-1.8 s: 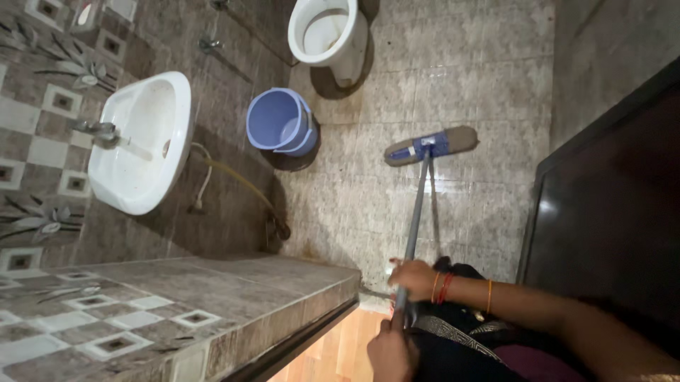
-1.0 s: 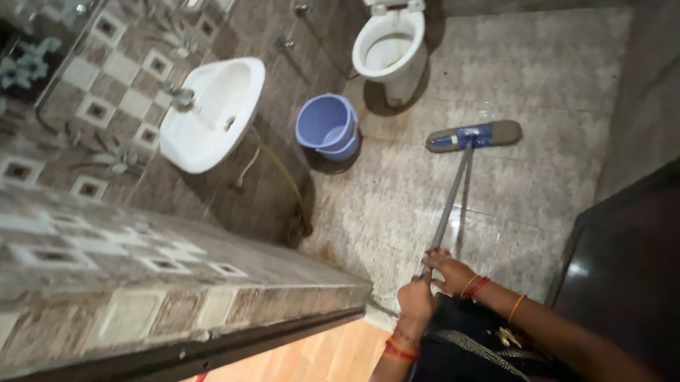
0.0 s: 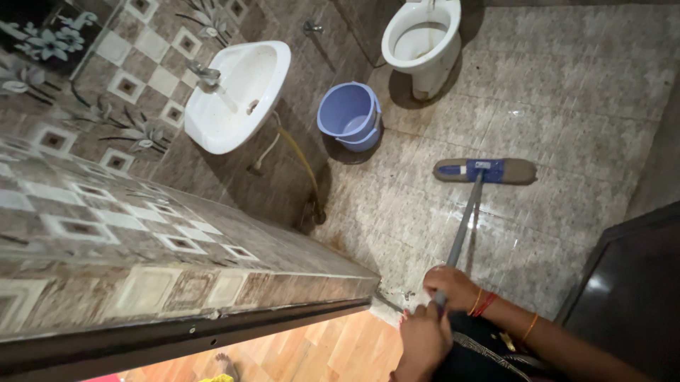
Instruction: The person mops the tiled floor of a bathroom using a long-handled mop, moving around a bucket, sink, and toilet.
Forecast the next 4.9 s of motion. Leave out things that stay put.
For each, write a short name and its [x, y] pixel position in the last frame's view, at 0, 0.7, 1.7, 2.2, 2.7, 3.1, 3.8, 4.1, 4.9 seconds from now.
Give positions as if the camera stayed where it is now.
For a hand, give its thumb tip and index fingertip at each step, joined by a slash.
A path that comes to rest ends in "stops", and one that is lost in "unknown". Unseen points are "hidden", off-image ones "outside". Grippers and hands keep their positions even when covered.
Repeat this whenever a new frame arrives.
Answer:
long-handled flat mop with blue and brown head: [481, 175] [488, 158] [475, 166] [483, 144] [471, 199] [476, 191] [492, 135] [489, 168] [515, 144]
left hand: [445, 312]/[436, 310] [443, 308]/[439, 291] [442, 307]/[437, 288] [464, 292]/[458, 279] [413, 347]/[416, 325] [432, 337]/[430, 318] [440, 284]/[440, 266] [400, 328]/[406, 303] [442, 284]/[444, 263]
right hand: [430, 301]/[437, 293] [438, 292]/[441, 286] [430, 295]/[438, 289] [455, 276]/[447, 272] [420, 332]/[407, 326] [428, 332]/[415, 327] [436, 268]/[436, 267] [407, 312]/[409, 307] [435, 272]/[434, 265]

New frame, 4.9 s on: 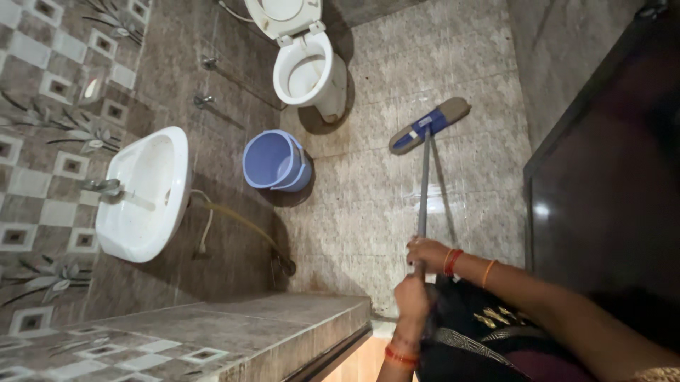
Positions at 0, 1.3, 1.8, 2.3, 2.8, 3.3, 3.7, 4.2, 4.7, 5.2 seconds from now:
long-handled flat mop with blue and brown head: [428, 131] [419, 165] [412, 115] [414, 143] [411, 209] [422, 198] [418, 175] [403, 202] [375, 210] [353, 170]
left hand: [427, 283]/[421, 263] [441, 286]/[440, 299] [435, 229]/[431, 224] [443, 273]/[439, 274] [467, 320]/[450, 337] [477, 305]/[466, 323] [444, 270]/[440, 286] [423, 334]/[430, 350] [383, 351]/[404, 354] [395, 261]/[396, 268]
right hand: [418, 274]/[414, 268] [418, 298]/[428, 288] [421, 228]/[414, 219] [429, 260]/[423, 259] [418, 297]/[430, 293] [432, 271]/[443, 271] [416, 251]/[428, 250] [404, 312]/[414, 306] [405, 329]/[387, 323] [395, 255]/[388, 250]

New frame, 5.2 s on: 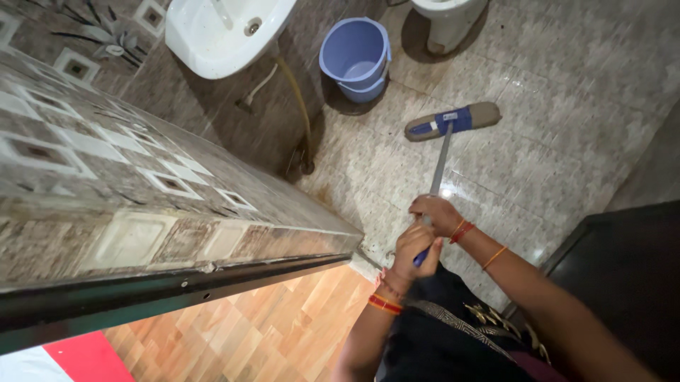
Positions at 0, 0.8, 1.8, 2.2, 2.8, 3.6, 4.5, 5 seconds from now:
long-handled flat mop with blue and brown head: [450, 125] [426, 168] [368, 136] [366, 151] [366, 177] [342, 144] [357, 183] [341, 161]
left hand: [439, 238]/[434, 244] [426, 309]/[422, 318] [419, 229]/[412, 236] [435, 257]/[433, 260] [460, 296]/[441, 308] [394, 238]/[391, 239] [464, 284]/[457, 283] [390, 218]/[388, 221]
right hand: [417, 226]/[414, 218] [407, 280]/[395, 267] [391, 200]/[385, 197] [396, 236]/[399, 230] [405, 264]/[405, 260] [383, 228]/[368, 215] [406, 258]/[411, 258] [415, 222]/[410, 210]

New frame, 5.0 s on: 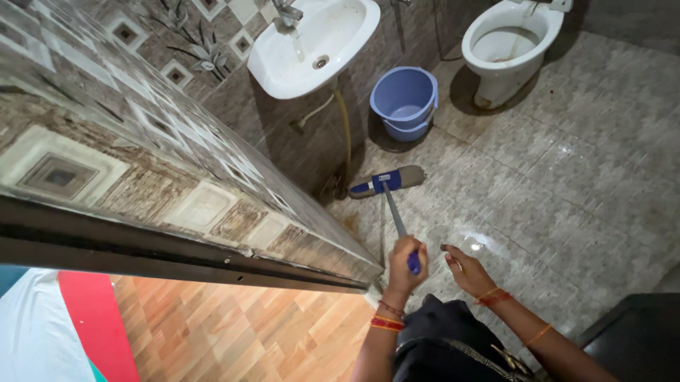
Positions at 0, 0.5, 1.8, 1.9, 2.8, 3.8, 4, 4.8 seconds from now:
long-handled flat mop with blue and brown head: [385, 185] [386, 185] [395, 196] [404, 199] [502, 169] [449, 228] [410, 278] [449, 262]
left hand: [424, 246]/[421, 249] [454, 255]/[447, 256] [448, 266]/[455, 253] [461, 270]/[466, 257] [487, 251]/[492, 247] [385, 370]/[386, 362] outside outside
right hand: [445, 258]/[441, 246] [441, 270]/[439, 267] [442, 296]/[439, 296] [452, 296]/[448, 296] [477, 288]/[480, 288] [377, 355]/[380, 342] outside/[336, 377] [378, 342]/[378, 340]

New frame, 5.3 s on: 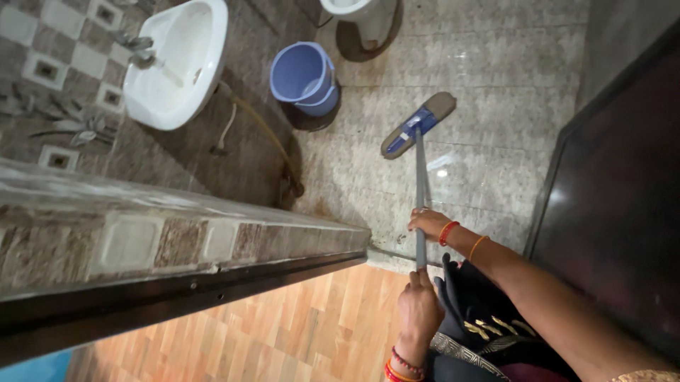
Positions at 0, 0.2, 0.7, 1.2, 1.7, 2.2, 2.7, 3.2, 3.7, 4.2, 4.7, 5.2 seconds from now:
long-handled flat mop with blue and brown head: [418, 129] [429, 138] [455, 190] [471, 136] [489, 80] [479, 174] [471, 199] [493, 108] [494, 105] [486, 187] [494, 166] [503, 117]
left hand: [429, 298]/[419, 268] [419, 314]/[413, 286] [394, 350]/[393, 336] [424, 310]/[422, 284] [431, 257]/[435, 234] [382, 378]/[388, 352] [381, 373]/[385, 349] [424, 268]/[429, 245] [436, 281]/[445, 259] outside/[405, 356] [434, 352]/[433, 324] [442, 283]/[444, 251]
right hand: [418, 233]/[412, 233] [417, 247]/[408, 243] [415, 310]/[410, 307] [431, 243]/[423, 236] [448, 212]/[436, 200] [406, 332]/[404, 324] [407, 358]/[396, 347] [436, 232]/[426, 221] [442, 258]/[433, 241] [410, 346]/[411, 339] [429, 323]/[435, 318] [443, 257]/[434, 253]

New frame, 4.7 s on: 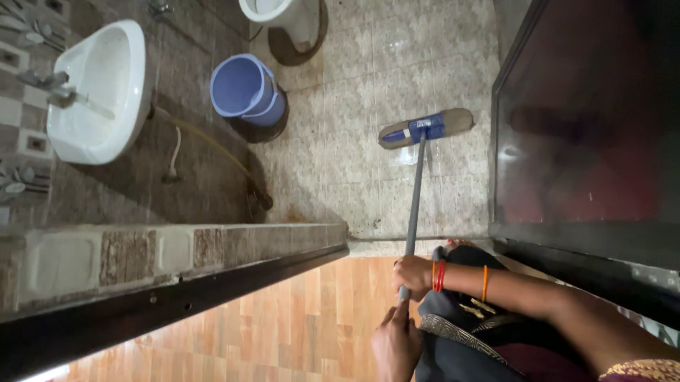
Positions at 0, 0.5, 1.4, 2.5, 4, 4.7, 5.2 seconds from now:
long-handled flat mop with blue and brown head: [424, 133] [422, 85] [429, 166] [428, 117] [405, 75] [408, 103] [403, 208]
left hand: [411, 322]/[405, 296] [408, 256]/[403, 225] [403, 349]/[396, 315] [417, 293]/[412, 276] [405, 229]/[399, 215] [384, 286]/[383, 271] outside
right hand: [405, 297]/[410, 290] [406, 231]/[397, 230] [403, 321]/[391, 320] [407, 275]/[398, 267] [404, 225]/[391, 206] [393, 267]/[374, 262] outside/[380, 368]

